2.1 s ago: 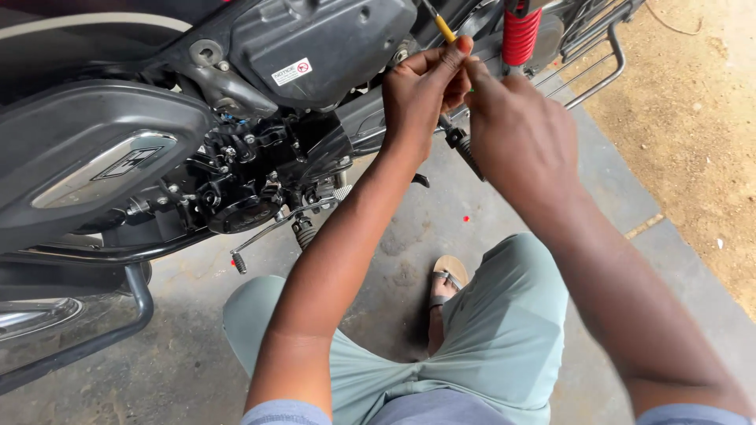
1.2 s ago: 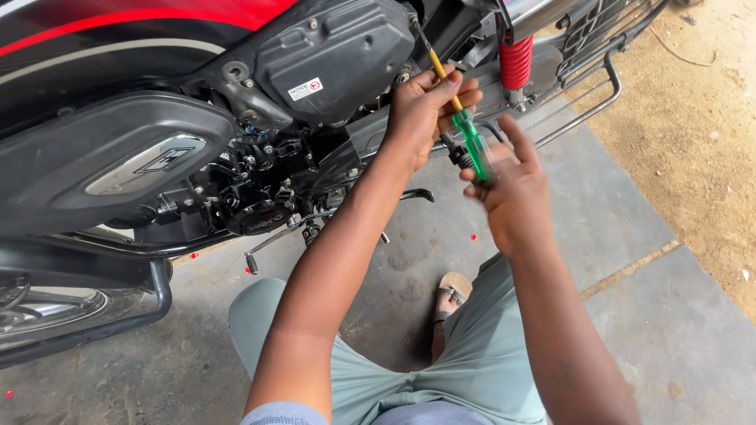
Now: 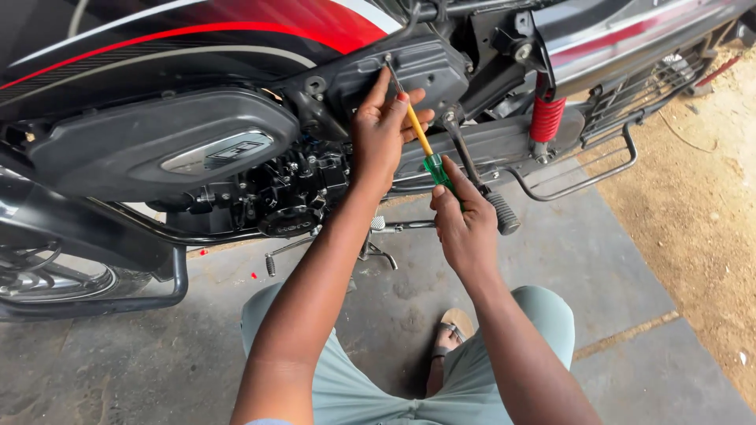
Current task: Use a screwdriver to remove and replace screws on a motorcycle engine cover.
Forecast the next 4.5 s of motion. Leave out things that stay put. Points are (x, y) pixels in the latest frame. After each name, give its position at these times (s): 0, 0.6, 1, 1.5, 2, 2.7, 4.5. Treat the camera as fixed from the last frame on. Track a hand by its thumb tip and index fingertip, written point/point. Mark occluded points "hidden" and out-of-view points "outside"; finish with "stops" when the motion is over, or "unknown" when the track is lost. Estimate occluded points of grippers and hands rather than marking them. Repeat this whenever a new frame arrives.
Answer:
green-handled screwdriver with yellow shaft: (425, 144) (421, 137) (436, 132) (438, 131) (406, 174) (374, 176) (369, 178)
small silver screw: (387, 58) (387, 58) (404, 51) (381, 51) (377, 56) hidden hidden
left hand: (403, 96)/(388, 69) (400, 89)/(386, 62) (428, 111)/(443, 110) (428, 119)/(448, 108) (374, 119)/(381, 98) (345, 125)/(348, 106) (367, 147)/(377, 141)
right hand: (440, 188)/(445, 155) (434, 184)/(444, 148) (443, 153)/(430, 136) (457, 168)/(458, 155) (429, 222)/(436, 194) (390, 220)/(399, 196) (368, 243)/(396, 202)

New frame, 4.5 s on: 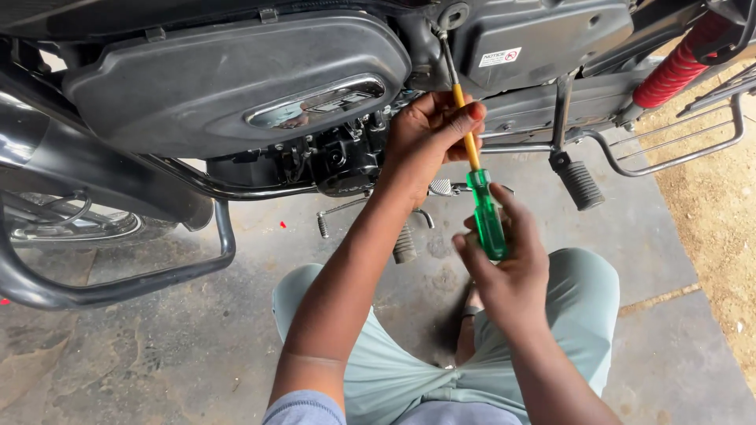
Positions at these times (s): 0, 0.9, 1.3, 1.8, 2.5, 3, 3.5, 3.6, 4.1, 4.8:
green-handled screwdriver with yellow shaft: (471, 149) (481, 176) (483, 185) (477, 184) (479, 182) (479, 184) (479, 178) (486, 178) (508, 177) (509, 176)
left hand: (472, 109)/(477, 102) (463, 120)/(479, 116) (460, 129)/(468, 112) (454, 126)/(455, 106) (464, 125)/(469, 136) (459, 124)/(477, 121) (449, 123)/(462, 112) (457, 127)/(465, 112) (494, 132)/(485, 101) (512, 148)/(507, 153)
right hand: (471, 230)/(504, 183) (497, 245)/(489, 216) (502, 231)/(490, 213) (496, 231)/(484, 213) (486, 234)/(476, 215) (515, 227)/(485, 211) (518, 219)/(475, 209) (517, 219)/(485, 208) (529, 221)/(515, 194) (516, 222)/(521, 195)

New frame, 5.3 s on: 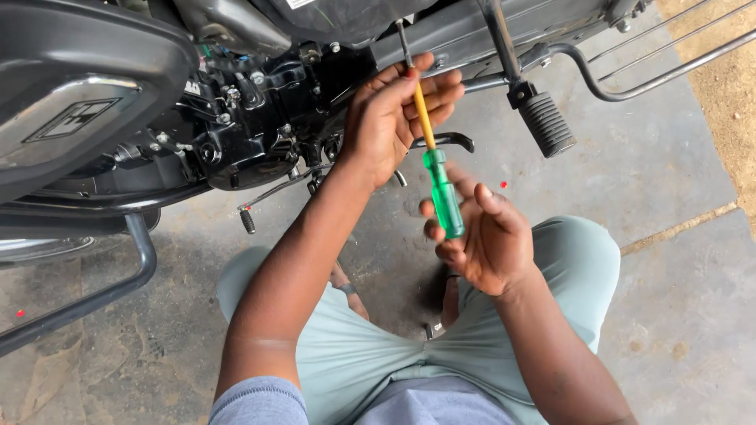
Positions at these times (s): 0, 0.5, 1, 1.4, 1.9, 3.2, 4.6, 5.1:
green-handled screwdriver with yellow shaft: (428, 133) (439, 137) (441, 140) (430, 131) (500, 122) (490, 125) (486, 130) (484, 130)
left hand: (416, 75)/(432, 66) (419, 76)/(426, 60) (417, 81)/(420, 87) (376, 55)/(393, 63) (382, 33)/(399, 34) (397, 21)/(413, 28) (388, 31)/(408, 29) (393, 36)/(416, 34)
right hand: (461, 202)/(440, 167) (466, 196)/(425, 182) (444, 204)/(464, 164) (450, 182)/(437, 154) (496, 173)/(513, 141) (492, 175)/(504, 144) (490, 177)/(500, 145) (489, 177)/(498, 147)

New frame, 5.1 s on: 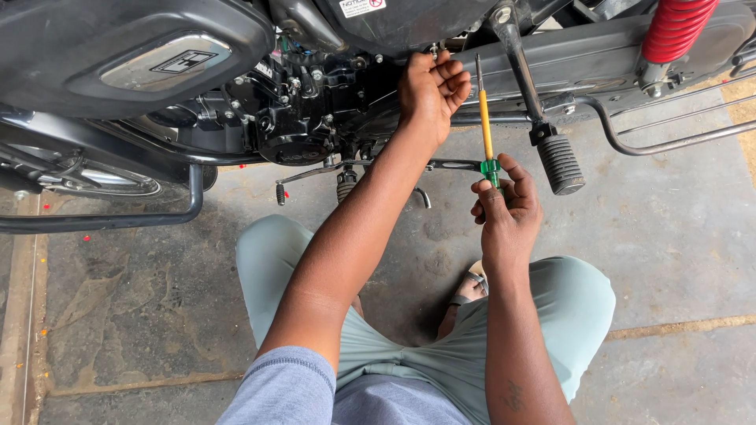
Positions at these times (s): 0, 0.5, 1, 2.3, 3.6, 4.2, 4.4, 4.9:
small silver screw: (433, 50) (395, 96) (396, 84) stops
left hand: (428, 55)/(449, 57) (391, 69)/(399, 73) (378, 56)/(392, 62) stops

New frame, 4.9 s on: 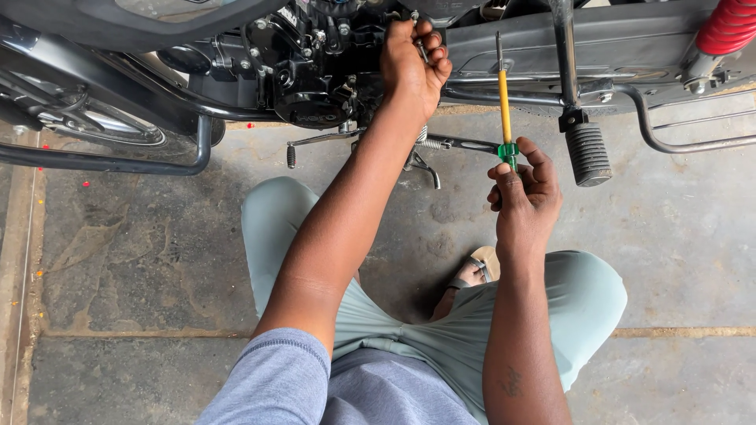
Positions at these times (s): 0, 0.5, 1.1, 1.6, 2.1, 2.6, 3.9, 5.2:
green-handled screwdriver with yellow shaft: (506, 125) (506, 126) (497, 125) (491, 127) (492, 130) (491, 135) (502, 130) (485, 12)
small silver screw: (422, 51) (417, 54) (318, 100) hidden hidden hidden hidden hidden
small silver screw: (415, 15) (413, 25) (300, 94) hidden hidden hidden hidden hidden
left hand: (413, 16)/(426, 29) (408, 36)/(425, 36) (333, 105)/(323, 81) (370, 63)/(368, 47) (323, 65)/(327, 49) (319, 68)/(316, 42) (321, 73)/(314, 61) outside
right hand: (502, 164)/(518, 142) (501, 164)/(516, 143) (496, 165)/(509, 143) (492, 168)/(504, 144) (492, 168)/(506, 147) (491, 172)/(503, 150) (501, 170)/(515, 145) (492, 88)/(510, 48)

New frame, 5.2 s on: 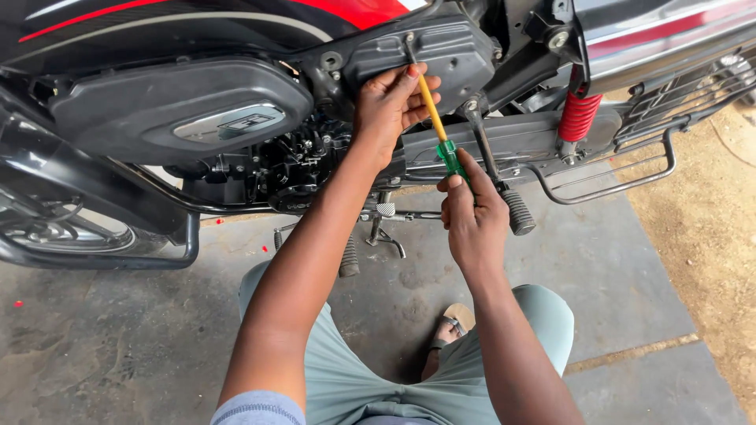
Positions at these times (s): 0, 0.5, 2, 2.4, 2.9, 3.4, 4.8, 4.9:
green-handled screwdriver with yellow shaft: (438, 128) (442, 123) (485, 133) (470, 132) (424, 158) (451, 133) (462, 136) (465, 137)
small silver screw: (410, 38) (410, 31) (453, 22) hidden hidden hidden (405, 34) (414, 40)
left hand: (415, 69)/(427, 67) (427, 74)/(435, 95) (471, 97)/(494, 99) (433, 114)/(434, 116) (425, 116)/(436, 120) (441, 107)/(464, 102) (461, 108)/(480, 103) (449, 107)/(471, 91)
right hand: (456, 176)/(460, 150) (474, 173)/(460, 161) (495, 207)/(526, 161) (495, 226)/(515, 182) (494, 223)/(482, 201) (466, 217)/(496, 171) (465, 205)/(494, 165) (459, 211)/(500, 171)

